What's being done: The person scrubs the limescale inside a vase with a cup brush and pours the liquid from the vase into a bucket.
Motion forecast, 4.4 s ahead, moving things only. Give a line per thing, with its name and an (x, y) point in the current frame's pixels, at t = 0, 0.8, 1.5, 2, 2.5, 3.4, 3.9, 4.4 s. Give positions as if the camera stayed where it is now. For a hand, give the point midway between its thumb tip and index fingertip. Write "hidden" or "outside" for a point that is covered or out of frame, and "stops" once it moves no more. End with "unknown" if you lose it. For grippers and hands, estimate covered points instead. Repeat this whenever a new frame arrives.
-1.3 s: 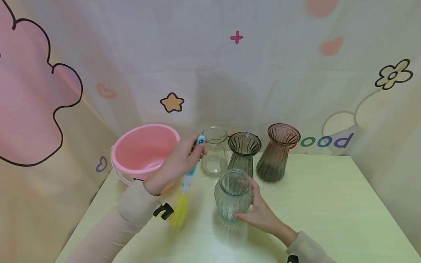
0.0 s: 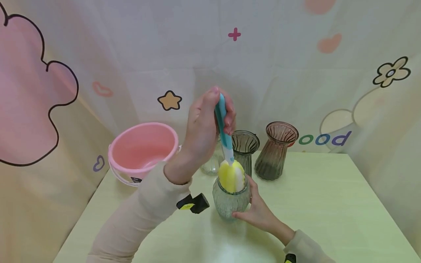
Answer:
cup brush with blue handle and yellow sponge: (228, 151) (232, 187) (230, 185) (231, 166) (233, 187) (232, 183) (231, 191) (228, 191)
left hand: (224, 104) (237, 156) (232, 153) (231, 129) (240, 158) (236, 149) (236, 165) (231, 161)

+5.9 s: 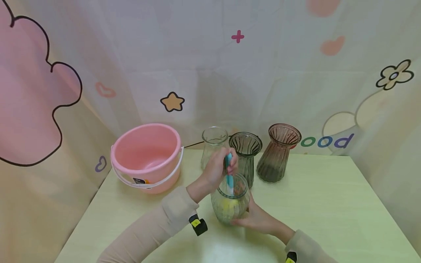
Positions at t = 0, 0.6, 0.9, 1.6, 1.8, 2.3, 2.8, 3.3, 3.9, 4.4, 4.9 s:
cup brush with blue handle and yellow sponge: (230, 188) (232, 175) (232, 173) (236, 194) (234, 193) (235, 173) (236, 189) (232, 190) (232, 172) (235, 187) (229, 188)
left hand: (231, 156) (229, 140) (228, 139) (245, 169) (241, 165) (235, 139) (241, 160) (234, 159) (231, 135) (239, 158) (230, 157)

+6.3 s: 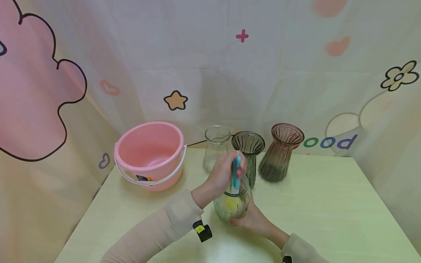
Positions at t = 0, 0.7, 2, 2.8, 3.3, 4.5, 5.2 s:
cup brush with blue handle and yellow sponge: (235, 188) (234, 189) (235, 188) (237, 177) (236, 182) (236, 178) (236, 184)
left hand: (240, 159) (237, 158) (239, 158) (235, 142) (236, 150) (234, 141) (238, 152)

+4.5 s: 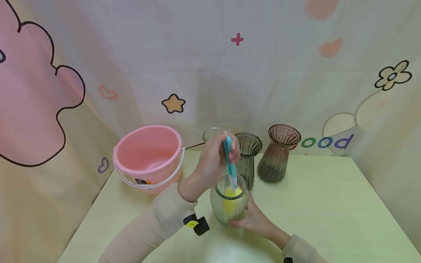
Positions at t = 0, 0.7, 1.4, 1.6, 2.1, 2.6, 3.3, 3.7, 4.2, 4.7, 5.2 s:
cup brush with blue handle and yellow sponge: (233, 178) (233, 185) (231, 190) (233, 190) (234, 175) (234, 185) (232, 190) (235, 185) (228, 163) (201, 133) (189, 179)
left hand: (231, 142) (235, 153) (235, 160) (237, 161) (232, 141) (235, 152) (235, 158) (237, 150) (224, 117) (190, 74) (207, 129)

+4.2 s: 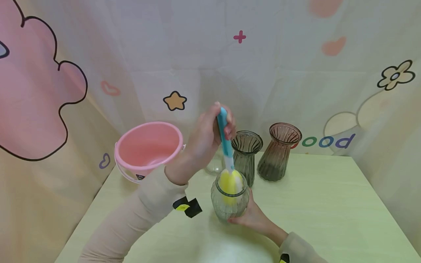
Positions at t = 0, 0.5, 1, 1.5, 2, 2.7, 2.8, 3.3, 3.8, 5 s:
cup brush with blue handle and yellow sponge: (229, 159) (202, 129) (189, 175) (187, 200) stops
round ribbed clear glass vase: (230, 197) (230, 197) (230, 196) (229, 197) (229, 197) (229, 197) (229, 197) (228, 196) (225, 193) (174, 127)
left hand: (225, 115) (193, 71) (208, 126) (205, 152) (199, 162) (199, 165) (198, 166) (208, 163) (196, 171) (123, 150)
right hand: (234, 196) (233, 196) (233, 195) (233, 195) (233, 195) (232, 195) (232, 196) (232, 194) (230, 192) (186, 129)

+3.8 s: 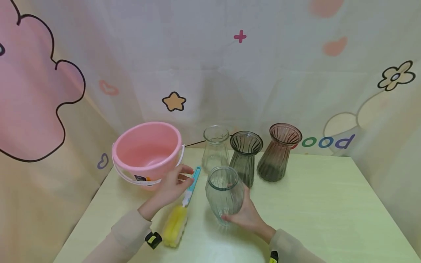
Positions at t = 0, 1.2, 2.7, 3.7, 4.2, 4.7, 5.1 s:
round ribbed clear glass vase: (225, 194) (173, 127) (176, 111) (193, 169) (225, 189) (266, 191) (289, 186)
left hand: (196, 172) (122, 151) (127, 144) (196, 175) (221, 189) (258, 191) (278, 185)
right hand: (230, 193) (185, 130) (188, 116) (202, 169) (229, 187) (266, 191) (289, 186)

